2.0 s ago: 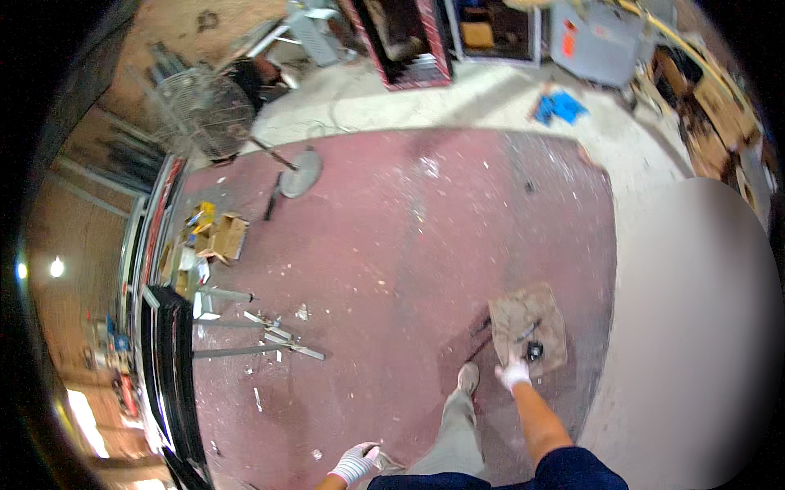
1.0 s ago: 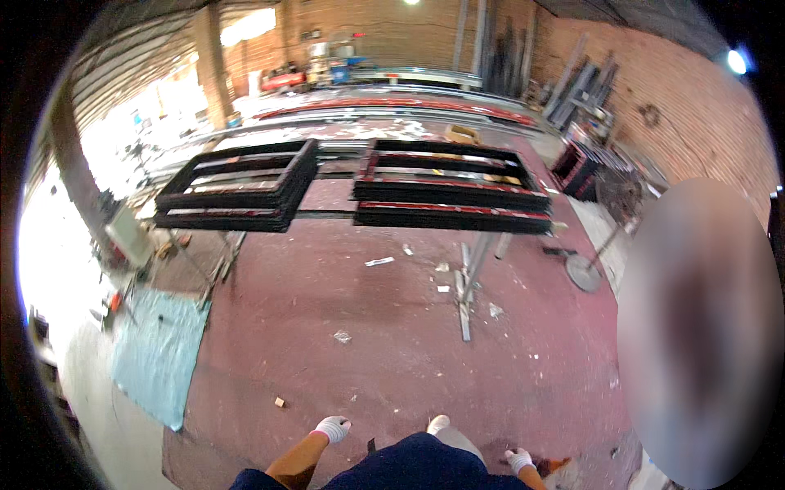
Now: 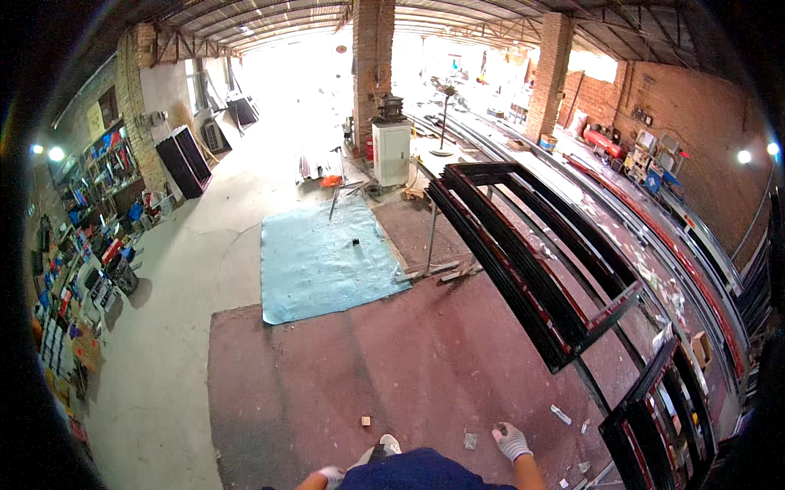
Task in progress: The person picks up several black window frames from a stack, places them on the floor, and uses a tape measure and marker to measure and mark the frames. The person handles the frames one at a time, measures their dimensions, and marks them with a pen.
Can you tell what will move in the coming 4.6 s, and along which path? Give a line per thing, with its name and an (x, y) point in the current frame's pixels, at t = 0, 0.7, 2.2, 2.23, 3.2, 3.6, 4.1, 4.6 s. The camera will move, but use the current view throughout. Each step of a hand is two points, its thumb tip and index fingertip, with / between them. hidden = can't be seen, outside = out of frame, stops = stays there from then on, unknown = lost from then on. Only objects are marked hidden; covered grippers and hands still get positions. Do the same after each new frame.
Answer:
left hand: (348, 472)/(346, 473) (325, 365)/(319, 373) (315, 215)/(312, 220) (316, 211)/(314, 216) (377, 161)/(374, 163) (409, 156)/(406, 156) (465, 154)/(463, 156) (501, 164)/(499, 165)
right hand: (494, 432)/(501, 425) (424, 303)/(427, 301) (383, 162)/(386, 164) (384, 161)/(388, 163) (422, 148)/(427, 152) (439, 152)/(440, 156) (467, 146)/(467, 148) (519, 154)/(521, 153)

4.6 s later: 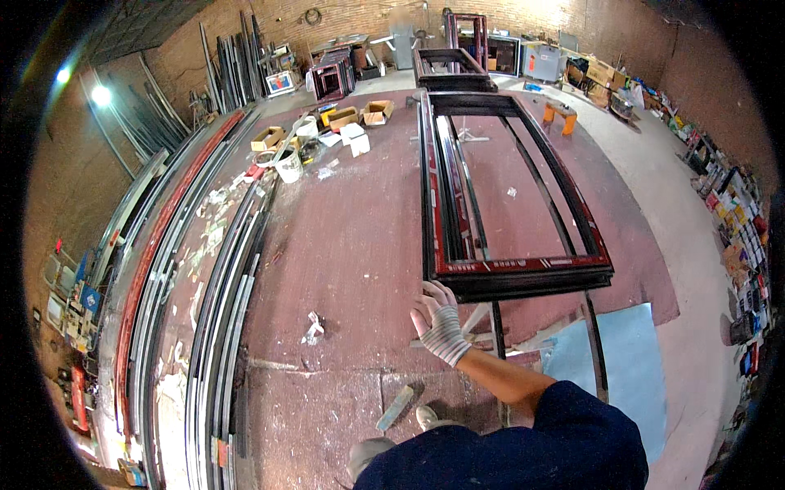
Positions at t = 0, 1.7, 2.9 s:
black window frame with red tape: (509, 184) (498, 194) (512, 257)
left hand: (337, 462)/(339, 467) (408, 131)/(411, 133) (523, 101)/(525, 108)
right hand: (417, 314)/(422, 299) (422, 191)/(441, 192) (412, 228)/(415, 240)

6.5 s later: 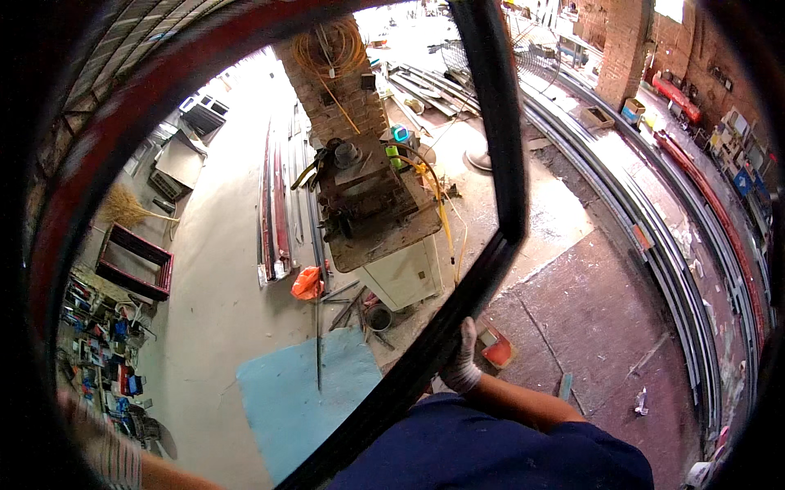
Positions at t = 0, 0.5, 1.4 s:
black window frame with red tape: (282, 233) (391, 292) (402, 296)
right hand: (471, 320)/(439, 316) (546, 349)/(526, 348) (549, 324)/(536, 338)

